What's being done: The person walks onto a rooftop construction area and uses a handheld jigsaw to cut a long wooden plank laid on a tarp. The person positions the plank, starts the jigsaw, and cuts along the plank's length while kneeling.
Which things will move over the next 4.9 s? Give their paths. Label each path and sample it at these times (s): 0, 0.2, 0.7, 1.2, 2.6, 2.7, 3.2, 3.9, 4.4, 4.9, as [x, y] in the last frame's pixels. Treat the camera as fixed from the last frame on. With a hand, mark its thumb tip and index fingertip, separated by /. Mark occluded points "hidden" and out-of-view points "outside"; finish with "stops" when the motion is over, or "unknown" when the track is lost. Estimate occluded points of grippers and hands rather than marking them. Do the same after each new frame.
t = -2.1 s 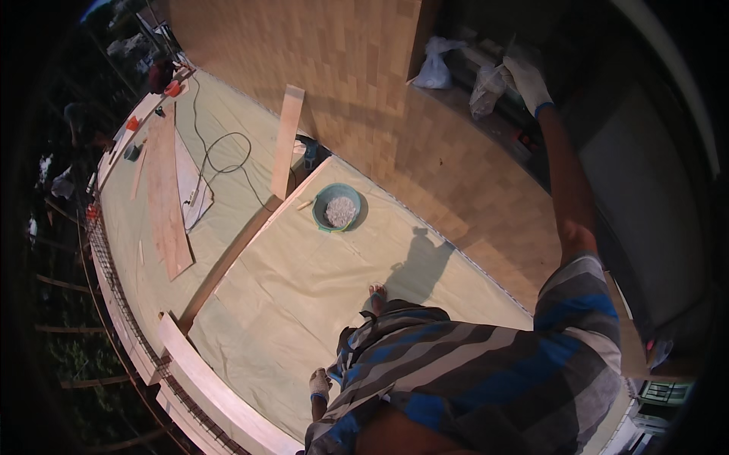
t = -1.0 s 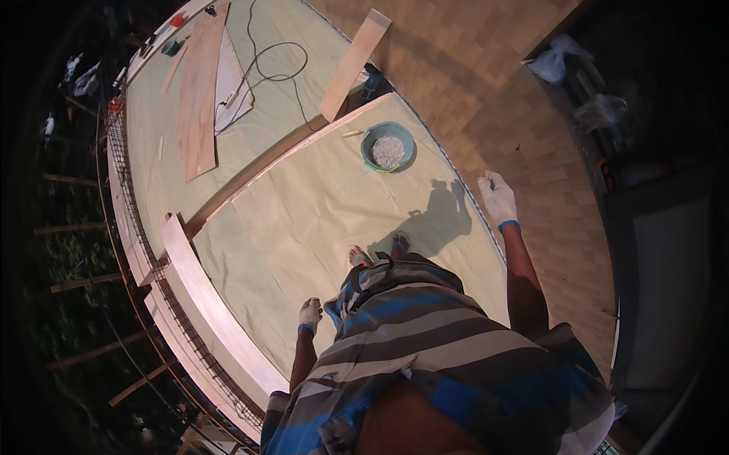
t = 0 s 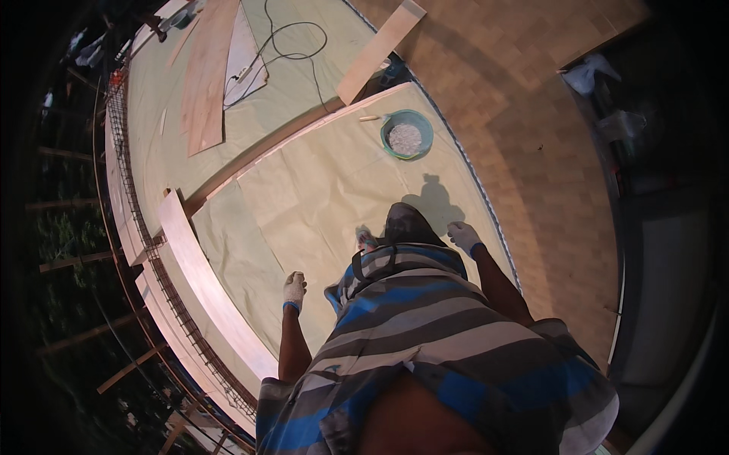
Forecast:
long plywood plank: [380, 50] [380, 50] [380, 50] [380, 50] [380, 50] [380, 50] [380, 50] [384, 44] [380, 42] [381, 35]
left hand: [301, 271]/[302, 271] [304, 292]/[307, 294] [289, 268]/[292, 269] [274, 219]/[275, 222] [243, 139]/[246, 144] [240, 137]/[244, 142] [232, 122]/[235, 127] [226, 147]/[228, 155] [218, 148]/[221, 156] [209, 133]/[210, 143]
right hand: [451, 225]/[448, 228] [443, 252]/[441, 258] [427, 191]/[426, 196] [421, 159]/[420, 165] [388, 126]/[388, 135] [385, 130]/[385, 140] [386, 120]/[384, 131] [411, 17]/[419, 21] [410, 20]/[421, 22] [417, 20]/[424, 24]

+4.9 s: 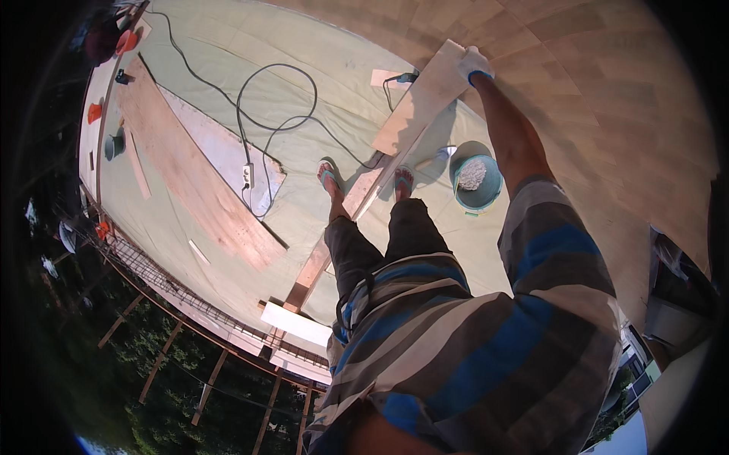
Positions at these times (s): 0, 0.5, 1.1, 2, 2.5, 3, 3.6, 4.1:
long plywood plank: [423, 101] [372, 103] [372, 103] [372, 103] [372, 103] [388, 110] [354, 151] [282, 250]
left hand: [336, 329]/[337, 327] [234, 280]/[236, 275] [221, 225]/[225, 221] [273, 119]/[274, 119] [329, 76]/[317, 75] [334, 81]/[329, 82] [279, 96]/[280, 95] [260, 192]/[267, 180]
right hand: [458, 54]/[465, 51] [435, 105]/[442, 95] [392, 193]/[397, 195] [341, 211]/[347, 213] [281, 235]/[285, 238] [273, 242]/[275, 244] [298, 204]/[299, 203] [309, 187]/[297, 174]

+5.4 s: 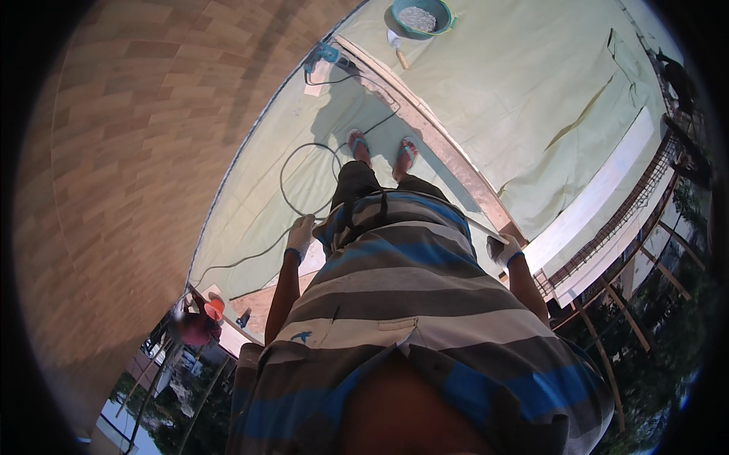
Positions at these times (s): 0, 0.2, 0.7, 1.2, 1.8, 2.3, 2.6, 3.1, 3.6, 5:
long plywood plank: [481, 227] [480, 228] [477, 225] [482, 221] [488, 210] [495, 198] [493, 187] [485, 182] [443, 155] [467, 92]
left hand: [310, 215]/[313, 220] [312, 201]/[313, 203] [305, 203]/[307, 209] [317, 212]/[317, 214] [315, 210]/[318, 211] [310, 211]/[313, 214] [310, 206]/[313, 212] [297, 148]/[294, 155] [364, 131]/[359, 138] [374, 132]/[368, 133]
right hand: [496, 233]/[490, 232] [495, 235]/[489, 233] [489, 227]/[481, 227] [491, 223]/[483, 223] [504, 215]/[497, 217] [514, 203]/[504, 205] [512, 201]/[502, 200] [501, 207]/[498, 210] [478, 198]/[475, 203] [427, 79]/[434, 72]

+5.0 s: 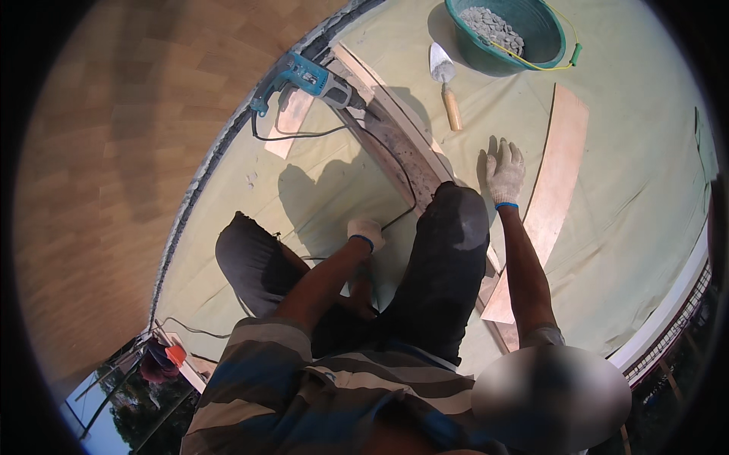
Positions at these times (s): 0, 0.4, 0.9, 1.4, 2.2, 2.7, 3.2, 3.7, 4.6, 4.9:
teal corded power drill: [311, 78] [311, 78] [311, 78] [309, 78] [317, 81] [270, 91] [241, 184] [200, 129] [206, 115] [208, 113]
left hand: [380, 238]/[370, 235] [265, 251]/[261, 249] [263, 138]/[241, 133] [278, 94]/[267, 94] [301, 89]/[294, 99] [170, 168]/[174, 161] [150, 248]/[151, 223] [143, 162]/[149, 168] [153, 142]/[155, 151] [174, 140]/[170, 149]
right hand: [495, 158]/[508, 146] [485, 145]/[496, 133] [487, 146]/[499, 133] stops

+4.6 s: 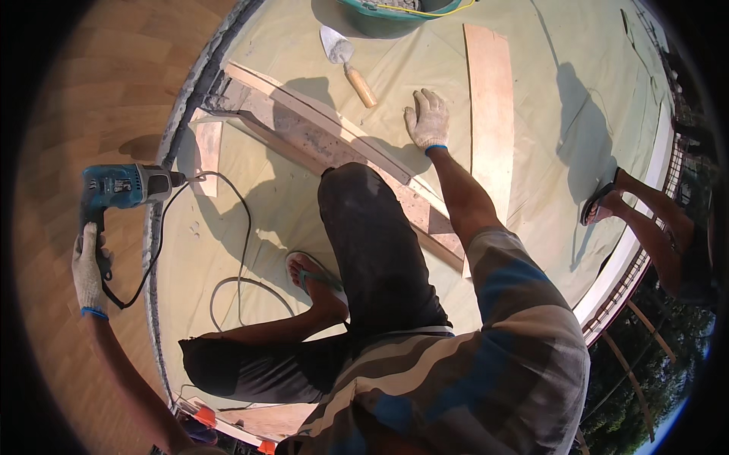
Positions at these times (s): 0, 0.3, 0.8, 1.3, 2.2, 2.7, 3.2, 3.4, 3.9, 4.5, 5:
teal corded power drill: [120, 185] [123, 181] [118, 192] [120, 199] [117, 211] [109, 214] [104, 217] [111, 221] [117, 214] [119, 222] [108, 200]
small plywood offcut: [206, 151] [206, 151] [206, 151] [206, 151] [207, 154] [224, 135] [205, 137] [257, 111] [330, 146] [295, 148] [218, 194]
left hand: [91, 228]/[97, 234] [105, 219]/[106, 228] [109, 213]/[119, 235] [115, 225]/[123, 246] [117, 238]/[130, 248] [112, 239]/[125, 254] [97, 235]/[112, 245] [103, 239]/[115, 247] [107, 234]/[118, 243] [109, 234]/[120, 242] [108, 216]/[124, 230]
right hand: [406, 108]/[416, 91] [409, 105]/[418, 87] [416, 113]/[424, 90] [424, 129]/[433, 102] [230, 122]/[240, 113] [240, 104]/[252, 101] [243, 101]/[246, 101] [308, 120]/[311, 115] [352, 161]/[353, 159] [325, 149]/[328, 150] [101, 205]/[119, 228]

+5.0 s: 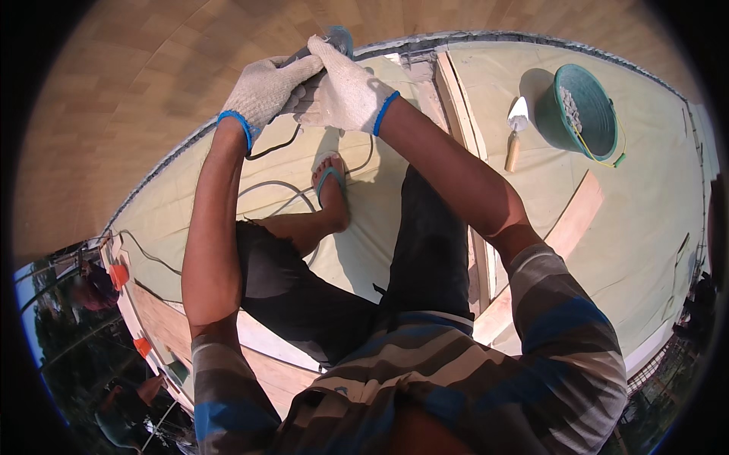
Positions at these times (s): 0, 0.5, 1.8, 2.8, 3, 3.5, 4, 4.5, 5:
teal corded power drill: [335, 48] [408, 43] [530, 192] [479, 211] [476, 203] [562, 241] [567, 276] [498, 172] [458, 176]
left hand: [327, 60]/[312, 84] [419, 74]/[387, 61] [591, 242]/[585, 204] [454, 139]/[492, 160] [441, 126]/[481, 138] [611, 204]/[601, 160] [607, 238]/[598, 201] [468, 116]/[501, 134] [433, 140]/[461, 149]
right hand: [321, 41]/[293, 73] [379, 28]/[365, 43] [573, 203]/[563, 208] [550, 284]/[529, 250] [547, 277]/[540, 243] [552, 292]/[569, 264] [556, 324]/[573, 308] [552, 246]/[561, 208] [518, 188]/[523, 179]

